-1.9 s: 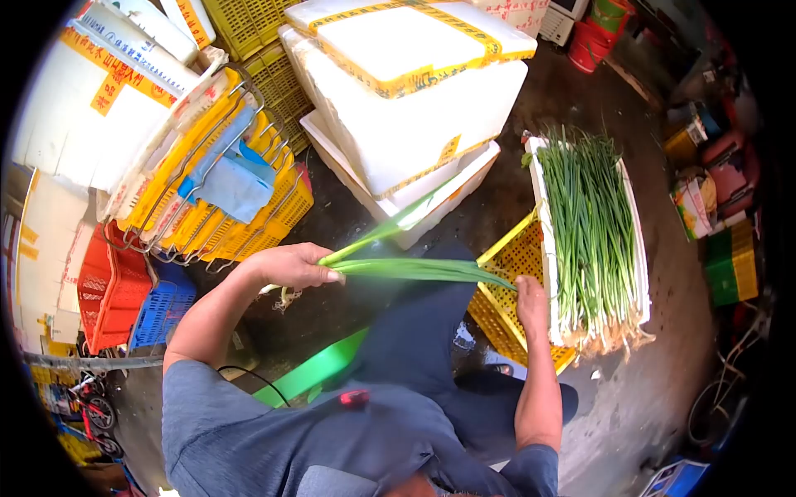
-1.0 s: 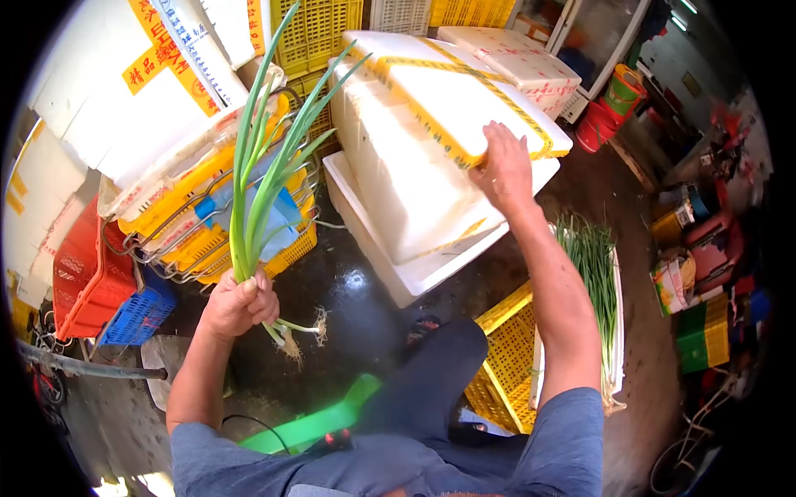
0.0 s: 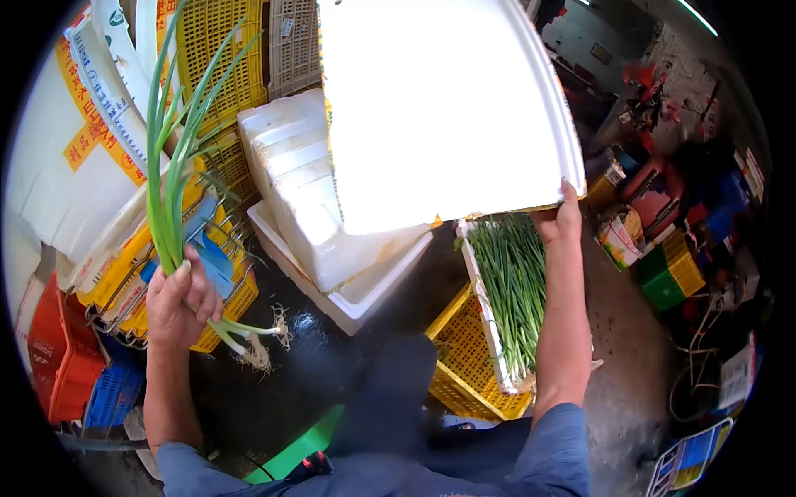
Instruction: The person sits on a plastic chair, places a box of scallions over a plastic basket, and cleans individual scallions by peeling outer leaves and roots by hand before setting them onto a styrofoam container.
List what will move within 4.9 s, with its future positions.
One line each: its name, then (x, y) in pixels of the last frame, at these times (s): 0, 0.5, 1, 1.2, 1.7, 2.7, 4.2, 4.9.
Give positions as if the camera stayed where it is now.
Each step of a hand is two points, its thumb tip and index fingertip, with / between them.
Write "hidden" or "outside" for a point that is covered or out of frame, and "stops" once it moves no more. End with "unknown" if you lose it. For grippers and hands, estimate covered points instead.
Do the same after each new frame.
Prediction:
white styrofoam lid with yellow tape: (445, 112) (345, 168) (355, 186) stops
small bunch of scallions: (172, 224) (218, 167) (294, 116) (317, 158) (340, 170) stops
small bunch of scallions: hidden hidden hidden hidden hidden hidden (551, 350) (522, 370)
left hand: (179, 262)/(194, 256) (217, 125)/(238, 126) (293, 72)/(307, 80) (332, 136)/(329, 143) (368, 158)/(349, 137) (496, 361)/(494, 361) (493, 367)/(494, 370) (485, 366)/(482, 369)
right hand: (563, 180)/(550, 176) (464, 212)/(446, 219) (448, 297)/(440, 299) (467, 337)/(459, 338) (508, 357)/(507, 355) (508, 369)/(509, 367) (603, 357)/(611, 341) (606, 377)/(608, 371)

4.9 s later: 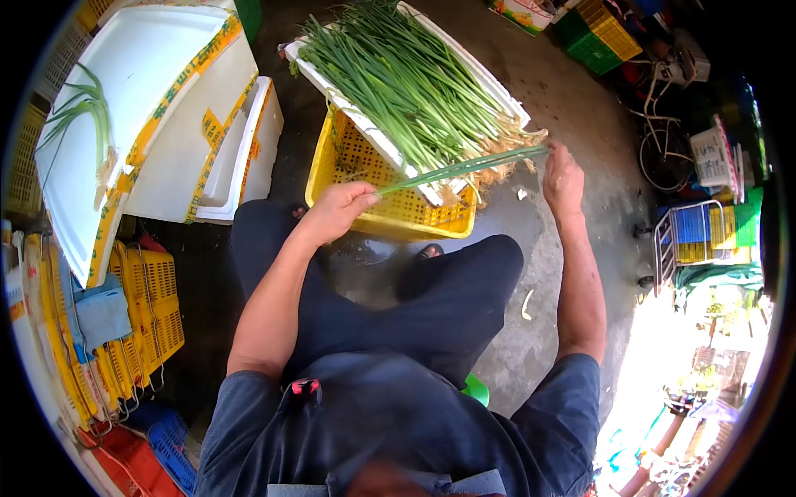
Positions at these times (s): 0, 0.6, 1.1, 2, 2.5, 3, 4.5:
small bunch of scallions: (429, 178) (310, 130) (312, 142) (331, 154) (335, 158) (332, 160) (328, 161)
left hand: (370, 196)/(374, 200) (317, 151)/(324, 156) (337, 156)/(346, 155) (353, 167)/(344, 174) (355, 169)/(350, 176) (343, 164)/(345, 169) (347, 164)/(339, 172)
right hand: (560, 154)/(559, 144) (417, 159)/(419, 159) (404, 179)/(403, 175) (365, 189)/(362, 195) (365, 190)/(362, 199) (390, 180)/(383, 186) (367, 207)/(371, 206)

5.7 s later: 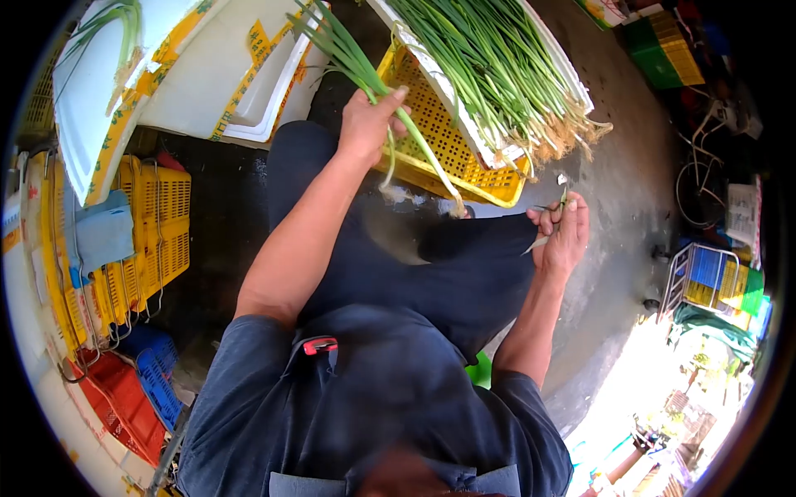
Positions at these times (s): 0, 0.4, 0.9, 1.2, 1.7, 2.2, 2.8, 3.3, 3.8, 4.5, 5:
small bunch of scallions: (379, 93) (382, 97) (401, 96) (404, 99) (408, 101) (402, 95) (369, 87) (371, 92) (400, 95) stops
left hand: (401, 90)/(394, 95) (415, 101)/(402, 103) (420, 104)/(416, 106) (423, 107)/(416, 107) (427, 113)/(420, 114) (420, 106)/(416, 106) (379, 85)/(381, 87) (388, 94)/(390, 93) (417, 103)/(418, 99) stops
right hand: (568, 197)/(559, 190) (420, 152)/(429, 140) (430, 148)/(429, 151) (435, 149)/(430, 151) (434, 148)/(429, 151) (453, 142)/(446, 146) (532, 221)/(526, 216) (400, 153)/(399, 151) (429, 148)/(422, 151) (432, 143)/(431, 149) (446, 143)/(438, 150)

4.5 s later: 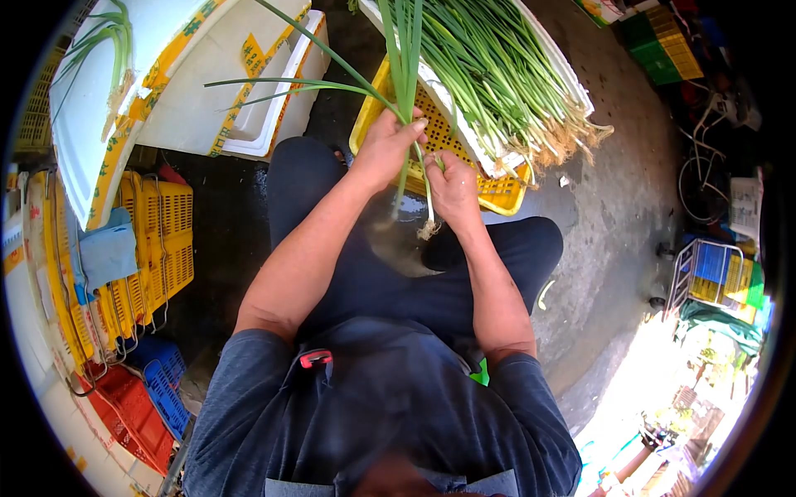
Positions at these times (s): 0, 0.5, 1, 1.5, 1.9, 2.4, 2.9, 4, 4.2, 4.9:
small bunch of scallions: (404, 112) (401, 112) (397, 110) (399, 109) (404, 116) (413, 121) (431, 101) (471, 116) (469, 119) (471, 124)
left hand: (422, 124)/(420, 116) (418, 119)/(419, 113) (410, 116)/(413, 113) (413, 117)/(417, 110) (422, 125)/(423, 122) (426, 133)/(432, 125) (431, 135)/(436, 123) (440, 147)/(445, 166) (441, 147)/(445, 166) (447, 154)/(441, 167)
right hand: (430, 157)/(429, 162) (444, 155)/(436, 162) (471, 154)/(463, 159) (478, 174)/(471, 164) (436, 179)/(438, 183) (450, 172)/(446, 184) (440, 132)/(442, 123) (537, 99)/(530, 94) (533, 105)/(532, 109) (575, 143)/(574, 143)

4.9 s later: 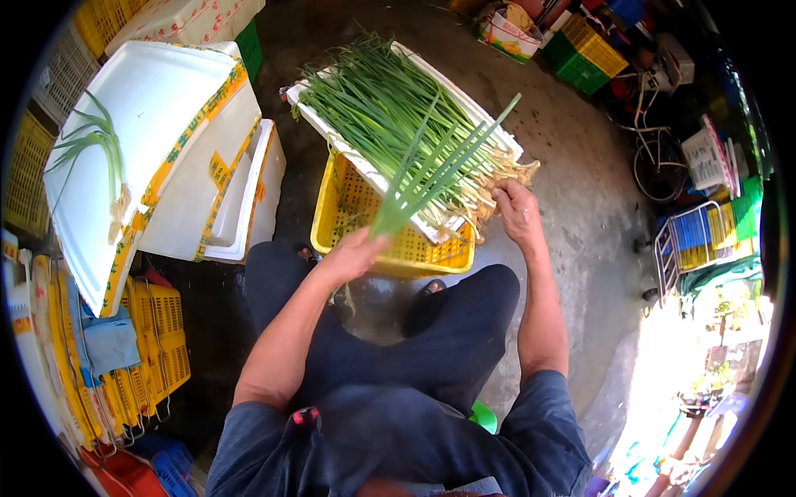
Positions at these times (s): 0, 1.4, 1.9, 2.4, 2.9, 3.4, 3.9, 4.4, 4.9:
small bunch of scallions: (400, 205) (414, 219) (404, 203) (418, 223) (391, 205) (323, 182) (316, 183) stops
left hand: (386, 235)/(385, 247) (384, 242)/(380, 239) (379, 236)/(373, 232) (392, 252)/(383, 249) (372, 231)/(363, 230) (340, 200)/(340, 208) (334, 198)/(334, 206) stops
right hand: (494, 192)/(494, 192) (525, 186)/(523, 189) (432, 227)/(433, 227) (479, 144)/(475, 154) (520, 173)/(521, 169) (418, 233)/(414, 211) (449, 220)/(457, 212) (466, 211)/(468, 205) (472, 200)/(475, 200)

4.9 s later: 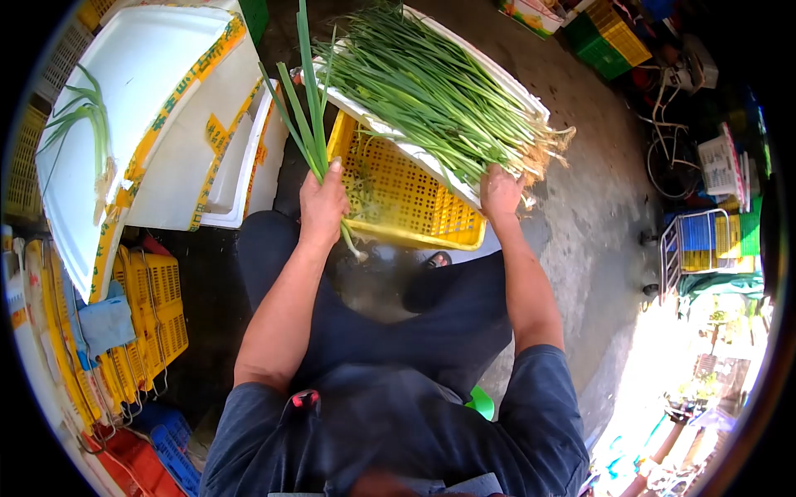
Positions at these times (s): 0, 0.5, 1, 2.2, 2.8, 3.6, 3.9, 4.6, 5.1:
small bunch of scallions: (316, 149) (335, 163) (352, 167) (369, 180) (369, 184) (369, 183) (353, 179) stops
left hand: (337, 163)/(338, 171) (361, 176)/(364, 177) (373, 188)/(375, 190) (387, 198)/(386, 203) (389, 202)/(388, 205) (387, 199)/(386, 206) (374, 194)/(376, 199) (368, 184)/(373, 179) (371, 187)/(368, 182)
right hand: (488, 175)/(491, 175) (421, 219)/(418, 225) (404, 211)/(404, 204) (430, 166)/(429, 170) (432, 177)/(426, 163) (424, 183)/(424, 178) (438, 176)/(438, 171) (394, 224)/(396, 216) (387, 222)/(391, 218)

